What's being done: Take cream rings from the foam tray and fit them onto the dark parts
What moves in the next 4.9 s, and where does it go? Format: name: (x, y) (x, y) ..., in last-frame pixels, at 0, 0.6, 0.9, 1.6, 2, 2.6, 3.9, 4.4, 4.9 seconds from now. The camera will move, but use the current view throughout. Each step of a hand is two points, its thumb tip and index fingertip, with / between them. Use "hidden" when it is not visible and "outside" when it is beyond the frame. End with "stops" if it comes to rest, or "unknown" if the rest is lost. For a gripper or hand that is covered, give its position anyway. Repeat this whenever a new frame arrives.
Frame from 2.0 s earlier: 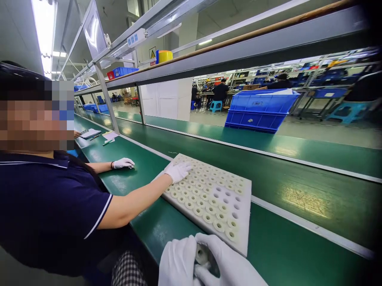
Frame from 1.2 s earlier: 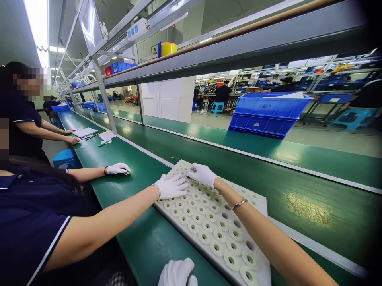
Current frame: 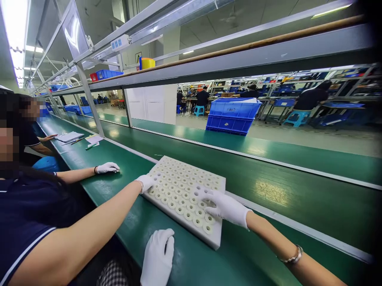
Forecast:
dark cylindrical part with cream ring: hidden (205, 202) (200, 212) (194, 250) (205, 259) (207, 260) (207, 274) (205, 265) (202, 264)
left hand: (168, 238)/(173, 234) (167, 236)/(172, 236) (184, 233)/(193, 233) (206, 268)/(192, 244) (202, 270)/(189, 241) (202, 272)/(190, 236) (189, 256)/(217, 285) (205, 285)/(191, 254) (203, 280)/(196, 252)
right hand: (205, 207)/(199, 200) (205, 204)/(202, 197) (205, 215)/(201, 204) (209, 248)/(203, 226) (208, 266)/(201, 252) (207, 266)/(203, 252) (211, 273)/(199, 255) (205, 269)/(198, 257) (205, 270)/(197, 255)

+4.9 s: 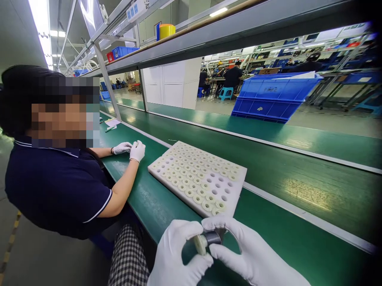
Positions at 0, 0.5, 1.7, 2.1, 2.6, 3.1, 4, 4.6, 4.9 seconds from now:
dark cylindrical part with cream ring: (207, 241) (207, 242) (236, 185) hidden hidden hidden hidden hidden hidden
dark cylindrical part with cream ring: (221, 206) (221, 206) (221, 206) (221, 206) (221, 204) (226, 206) (214, 235) (217, 237) (213, 237)
left hand: (206, 253)/(201, 230) (203, 245)/(205, 223) (188, 227)/(191, 219) (188, 227)/(192, 220) (194, 224)/(193, 219) (185, 175)/(182, 171) (207, 251)/(201, 223) (203, 253)/(198, 215) (208, 249)/(200, 223)
right hand: (209, 246)/(202, 232) (205, 246)/(201, 242) (230, 180)/(231, 181) (226, 188)/(221, 188) (225, 209)/(217, 201) (231, 210)/(223, 199) (215, 240)/(208, 229) (216, 246)/(213, 233) (214, 244)/(211, 232)

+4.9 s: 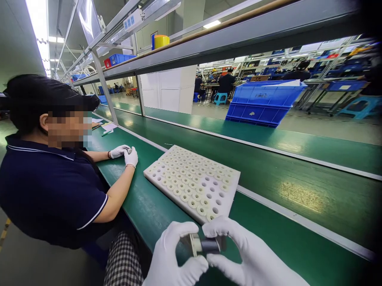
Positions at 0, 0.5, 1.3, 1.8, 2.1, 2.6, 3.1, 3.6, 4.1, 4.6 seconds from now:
dark cylindrical part with cream ring: (205, 245) (204, 251) (222, 180) hidden hidden hidden hidden hidden hidden hidden
dark cylindrical part with cream ring: (202, 211) (202, 211) (202, 211) (202, 211) (202, 211) (207, 200) (190, 210) (202, 227) (199, 227) (196, 231)
left hand: (201, 258)/(194, 230) (204, 262)/(205, 233) (185, 237)/(187, 224) (184, 235)/(189, 223) (184, 235)/(189, 223) (187, 236)/(191, 227) (186, 215)/(193, 206) (200, 244)/(179, 202) (197, 247)/(187, 215) (193, 247)/(181, 211)
right hand: (207, 252)/(203, 239) (198, 267)/(197, 257) (216, 176)/(218, 182) (216, 180)/(212, 176) (218, 187)/(214, 188) (212, 205)/(210, 200) (195, 227)/(194, 230) (203, 235)/(196, 224) (202, 235)/(195, 223) (201, 237)/(194, 223)

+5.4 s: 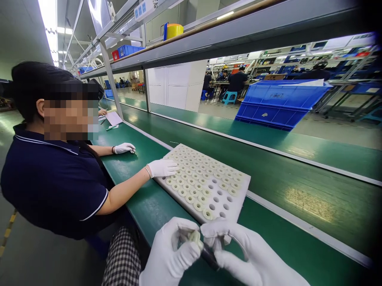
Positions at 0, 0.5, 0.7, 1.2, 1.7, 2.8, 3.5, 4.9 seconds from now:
dark cylindrical part with cream ring: (203, 248) (211, 200) (213, 188) hidden hidden hidden hidden hidden
dark cylindrical part with cream ring: hidden hidden hidden (203, 199) (203, 199) (191, 207) (205, 225) (205, 237)
left hand: (198, 243)/(195, 232) (208, 240)/(197, 238) (188, 223)/(188, 221) (189, 234)/(194, 235) (190, 233)/(196, 235) (190, 215)/(198, 211) (200, 232)/(200, 220) (201, 245)/(207, 222)
right hand: (212, 248)/(204, 238) (198, 250)/(188, 244) (213, 191)/(211, 185) (212, 184)/(213, 178) (212, 196)/(209, 189) (196, 225)/(195, 222) (209, 233)/(199, 221) (196, 242)/(196, 238)

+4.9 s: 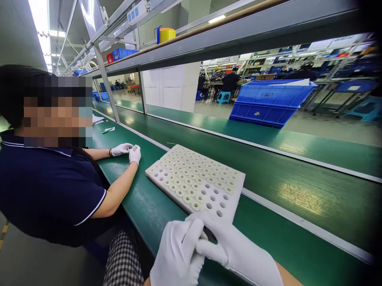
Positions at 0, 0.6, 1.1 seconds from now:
dark cylindrical part with cream ring: (202, 238) (226, 193) (227, 191)
left hand: (198, 246)/(203, 222) (182, 232)/(183, 219) (183, 232)/(184, 220)
right hand: (192, 243)/(193, 239) (224, 191)/(221, 197) (225, 194)/(226, 192)

